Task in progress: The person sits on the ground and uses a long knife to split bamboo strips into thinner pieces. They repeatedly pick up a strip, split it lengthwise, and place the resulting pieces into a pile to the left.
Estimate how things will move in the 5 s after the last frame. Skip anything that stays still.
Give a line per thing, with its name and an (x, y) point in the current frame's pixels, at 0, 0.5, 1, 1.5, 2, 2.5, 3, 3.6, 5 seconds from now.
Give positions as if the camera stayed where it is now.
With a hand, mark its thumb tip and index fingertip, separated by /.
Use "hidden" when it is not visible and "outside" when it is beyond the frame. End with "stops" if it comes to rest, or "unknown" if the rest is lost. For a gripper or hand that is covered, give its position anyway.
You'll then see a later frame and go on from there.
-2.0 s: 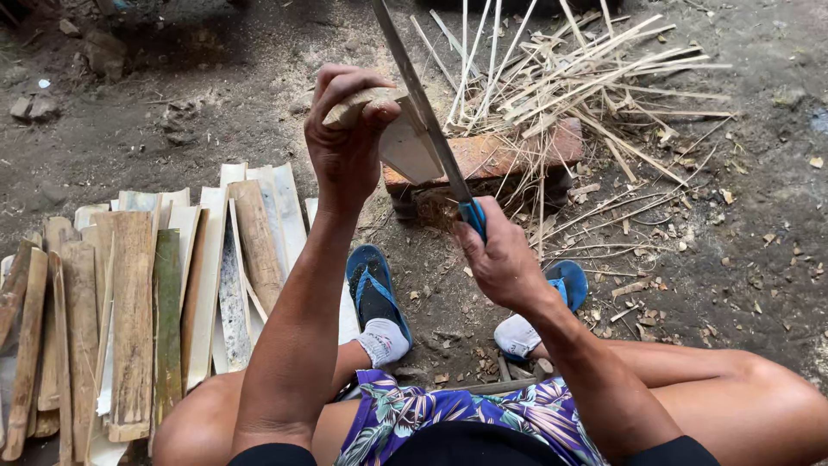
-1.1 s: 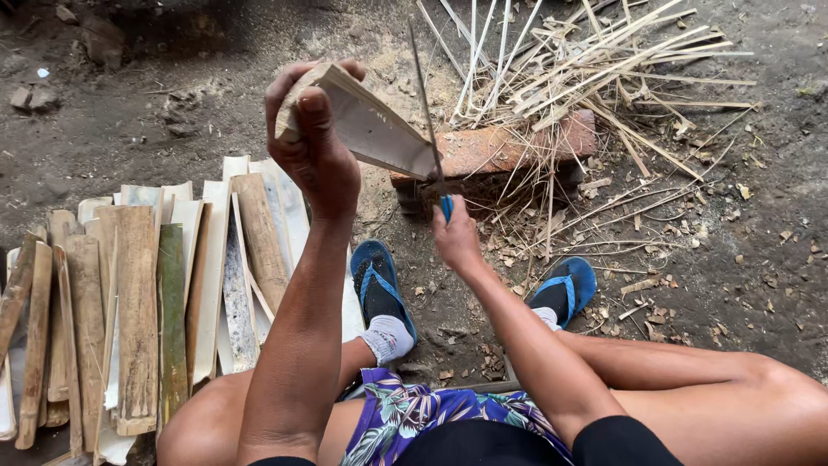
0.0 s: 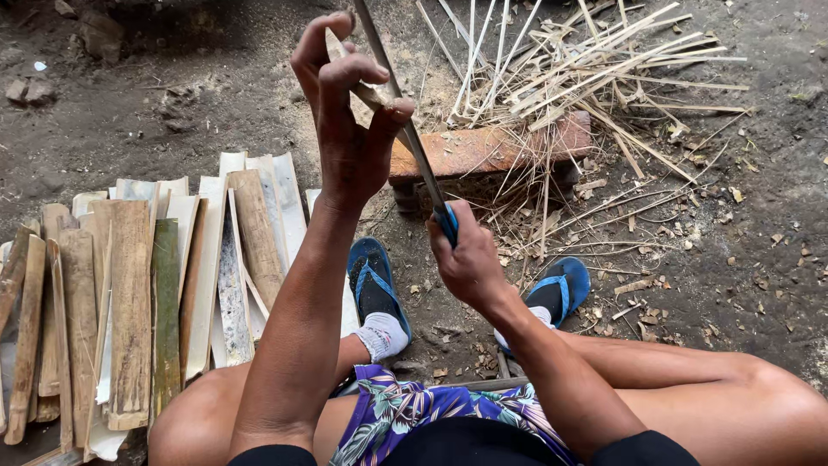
long knife with blue handle: (411, 133) (431, 137) (435, 125) (452, 180) (461, 191) (450, 170) (436, 163) (438, 174) (402, 137)
tan bamboo strip with white inside: (371, 97) (397, 118) (401, 116) (392, 128) (413, 169) (371, 113) (365, 109) (347, 124) (342, 101)
left hand: (419, 104)/(381, 72) (432, 97)/(386, 78) (425, 95)/(378, 81) (389, 112)/(356, 94) (420, 180)/(406, 161) (379, 110)/(371, 90) (340, 75)/(344, 59) (315, 88)/(324, 73) (369, 97)/(287, 81)
right hand: (437, 223)/(440, 229) (444, 214)/(448, 223) (434, 204)/(440, 211) (450, 221)/(459, 227) (466, 237)/(472, 244) (461, 232)/(465, 229) (436, 209)/(447, 208) (443, 217)/(452, 216) (408, 215)/(416, 211)

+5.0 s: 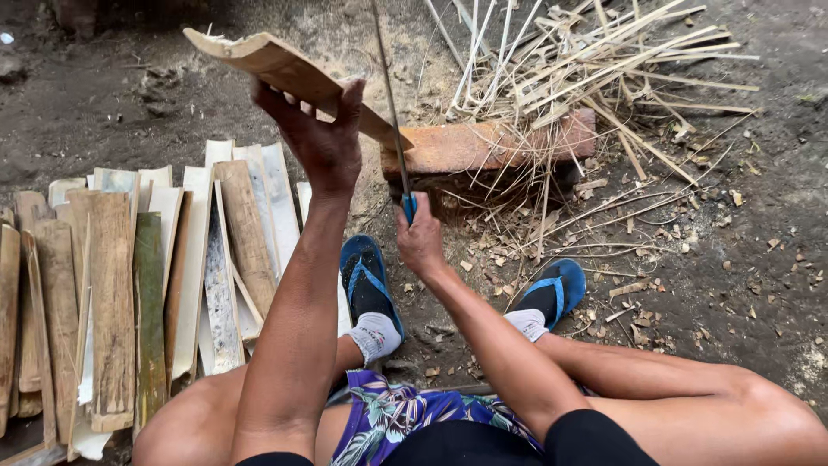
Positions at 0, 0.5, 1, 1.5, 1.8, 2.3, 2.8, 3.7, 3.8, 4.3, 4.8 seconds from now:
long knife with blue handle: (395, 127) (453, 182) (451, 158) (399, 108) (388, 115) (393, 113) (426, 147) (406, 94) (404, 99) (423, 138) (419, 105)
tan bamboo strip with white inside: (330, 93) (339, 77) (365, 173) (337, 241) (333, 238) (337, 237) (337, 239) (242, 123) (242, 125) (342, 213) (373, 221)
left hand: (360, 90)/(266, 69) (371, 87)/(308, 13) (371, 202)/(351, 153) (350, 179)/(364, 178) (353, 171)/(364, 177) (358, 173)/(368, 179) (358, 193)/(360, 187) (355, 123)/(346, 125) (354, 124)/(346, 126) (354, 206)/(364, 191) (386, 214)/(380, 184)
right hand: (401, 211)/(409, 207) (453, 232)/(461, 228) (455, 220)/(463, 214) (409, 164)/(416, 150) (401, 165)/(409, 157) (403, 165)/(410, 157) (434, 204)/(443, 197) (427, 167)/(433, 160) (426, 169)/(432, 166) (434, 194)/(441, 191) (423, 172)/(427, 169)

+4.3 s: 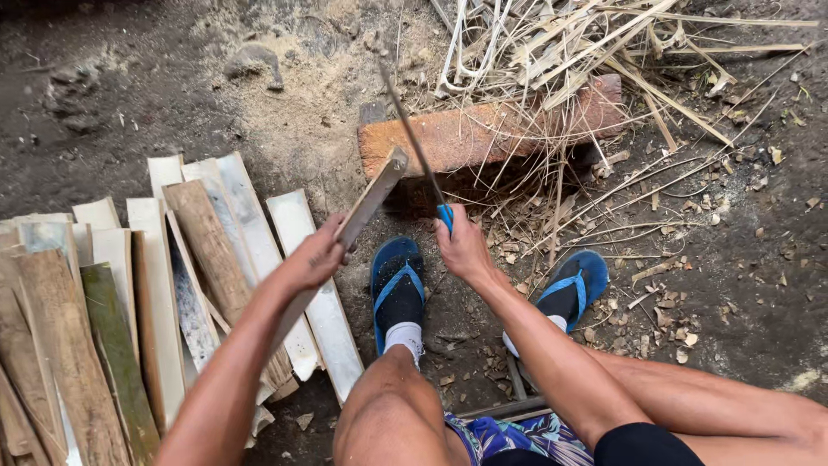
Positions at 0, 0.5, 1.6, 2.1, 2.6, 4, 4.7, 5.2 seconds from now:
long knife with blue handle: (417, 149) (411, 111) (378, 121) (383, 139) (375, 112) (376, 115) (383, 118) (364, 131)
tan bamboo strip with white inside: (330, 252) (371, 263) (359, 270) (352, 269) (247, 227) (257, 243) (344, 250) (345, 252)
left hand: (344, 245)/(351, 218) (386, 254)/(371, 212) (374, 256)/(359, 207) (371, 258)/(358, 202) (313, 202)/(330, 170) (312, 214)/(333, 183) (354, 247)/(354, 220) (354, 248)/(355, 224)
right hand: (437, 219)/(445, 213) (423, 198)/(427, 192) (421, 196)/(428, 190) (433, 204)/(440, 201) (427, 176)/(436, 171) (427, 180)/(438, 177) (418, 206)/(425, 197) (396, 202)/(403, 190)

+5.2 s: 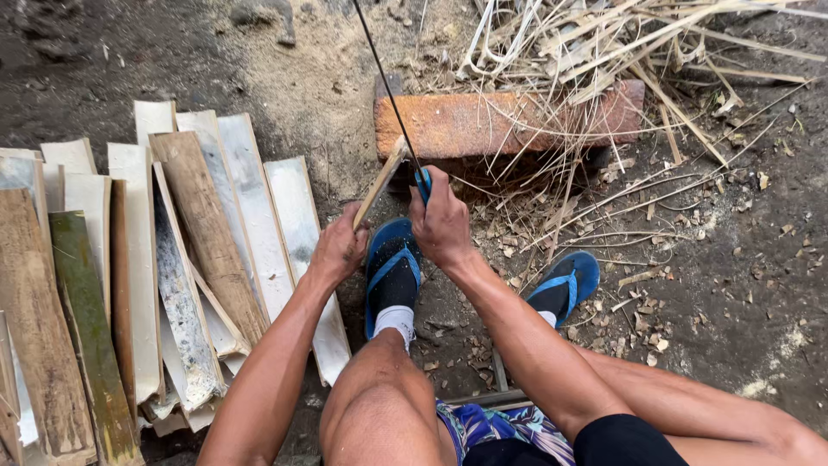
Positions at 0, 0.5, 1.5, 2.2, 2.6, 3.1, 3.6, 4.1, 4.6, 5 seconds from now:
long knife with blue handle: (395, 110) (409, 107) (449, 153) (465, 103) (431, 90) (433, 110) (431, 99) (432, 99) (439, 92) (446, 93)
tan bamboo strip with white inside: (349, 233) (353, 232) (341, 184) (303, 79) (297, 81) (283, 133) (362, 242) (361, 239) (355, 237) (235, 146)
left hand: (360, 230)/(363, 205) (361, 228)/(363, 205) (353, 239)/(337, 190) (361, 122)/(324, 51) (355, 118)/(317, 47) (368, 155)/(326, 92) (420, 206)/(379, 179) (424, 207)/(375, 178) (422, 198)/(382, 167) (298, 137)/(266, 125)
right hand: (416, 190)/(425, 179) (425, 178)/(433, 174) (461, 231)/(468, 227) (475, 200)/(482, 187) (463, 181)/(468, 179) (460, 189)/(468, 189) (450, 173)/(462, 173) (451, 173)/(462, 167) (457, 173)/(470, 171) (470, 180)/(476, 178)

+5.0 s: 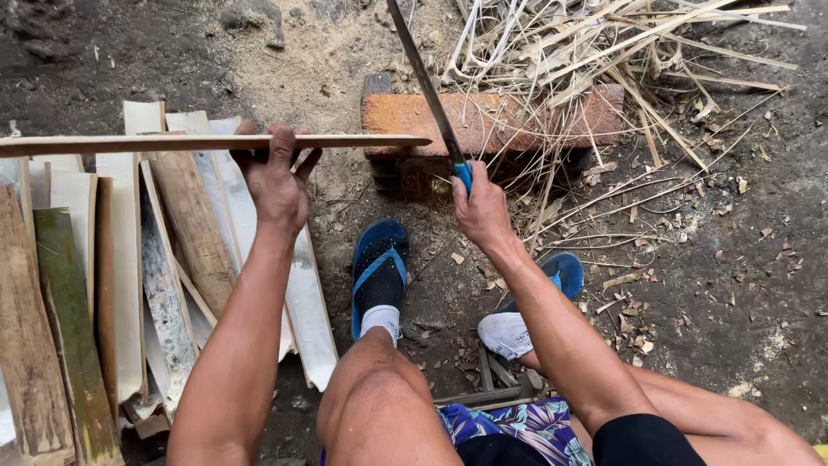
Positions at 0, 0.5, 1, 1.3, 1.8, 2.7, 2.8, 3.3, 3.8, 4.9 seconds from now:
long knife with blue handle: (431, 93) (407, 98) (403, 101) (417, 97) (429, 82) (437, 103) (439, 100) (433, 93) (428, 92) (429, 74)
tan bamboo strip with white inside: (220, 141) (225, 129) (231, 124) (233, 131) (242, 155) (307, 207) (307, 205) (359, 250) (359, 251) (352, 238)
left hand: (284, 133)/(252, 121) (276, 124)/(250, 115) (273, 120)/(243, 112) (270, 123)/(249, 119) (271, 138)/(257, 133) (362, 215)/(346, 172) (340, 211)/(337, 157) (367, 245)/(361, 191) (371, 251)/(367, 189) (365, 247)/(368, 182)
right hand: (455, 178)/(461, 177) (447, 173)/(456, 167) (448, 171)/(459, 173) (451, 164)/(459, 171) (453, 156)/(460, 160) (446, 195)/(452, 188) (444, 194)/(450, 186) (424, 178)/(435, 170) (426, 177)/(432, 172) (447, 159)/(449, 149)

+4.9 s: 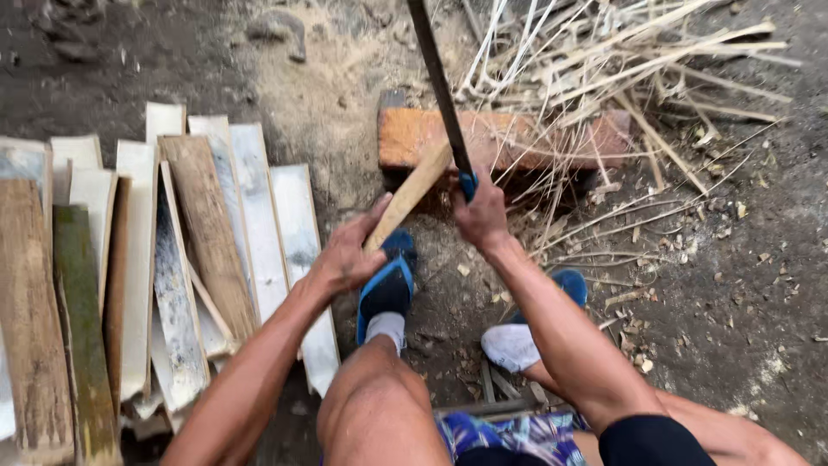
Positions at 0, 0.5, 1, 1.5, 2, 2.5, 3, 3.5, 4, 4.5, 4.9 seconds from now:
long knife with blue handle: (444, 101) (415, 125) (427, 118) (411, 99) (411, 121) (294, 202) (145, 364) (220, 328) (253, 284) (507, 231) (777, 332)
tan bamboo strip with white inside: (362, 255) (322, 247) (351, 242) (351, 244) (350, 248) (224, 351) outside outside stops
bamboo strip with dark-speckled inside: (175, 285) (175, 285) (175, 285) (175, 285) (175, 285) (175, 285) (175, 285) (175, 285) (230, 282) (304, 157) (528, 164)
left hand: (378, 262)/(381, 200) (369, 249)/(379, 200) (360, 240)/(361, 207) (363, 242)/(367, 218) (368, 248)/(351, 200) (284, 308)/(219, 277) (54, 422)/outside (257, 347)/(237, 329) (212, 327)/(195, 315) (361, 298)/(261, 241) (575, 288)/(576, 277)
right hand: (458, 181)/(460, 171) (449, 205)/(459, 203) (440, 210)/(449, 197) (422, 186)/(433, 183) (427, 203)/(437, 196) (373, 276)/(381, 260) (271, 380)/(266, 355) (315, 356)/(317, 335) (350, 334)/(356, 309) (508, 349)/(527, 314) (669, 424)/(687, 405)

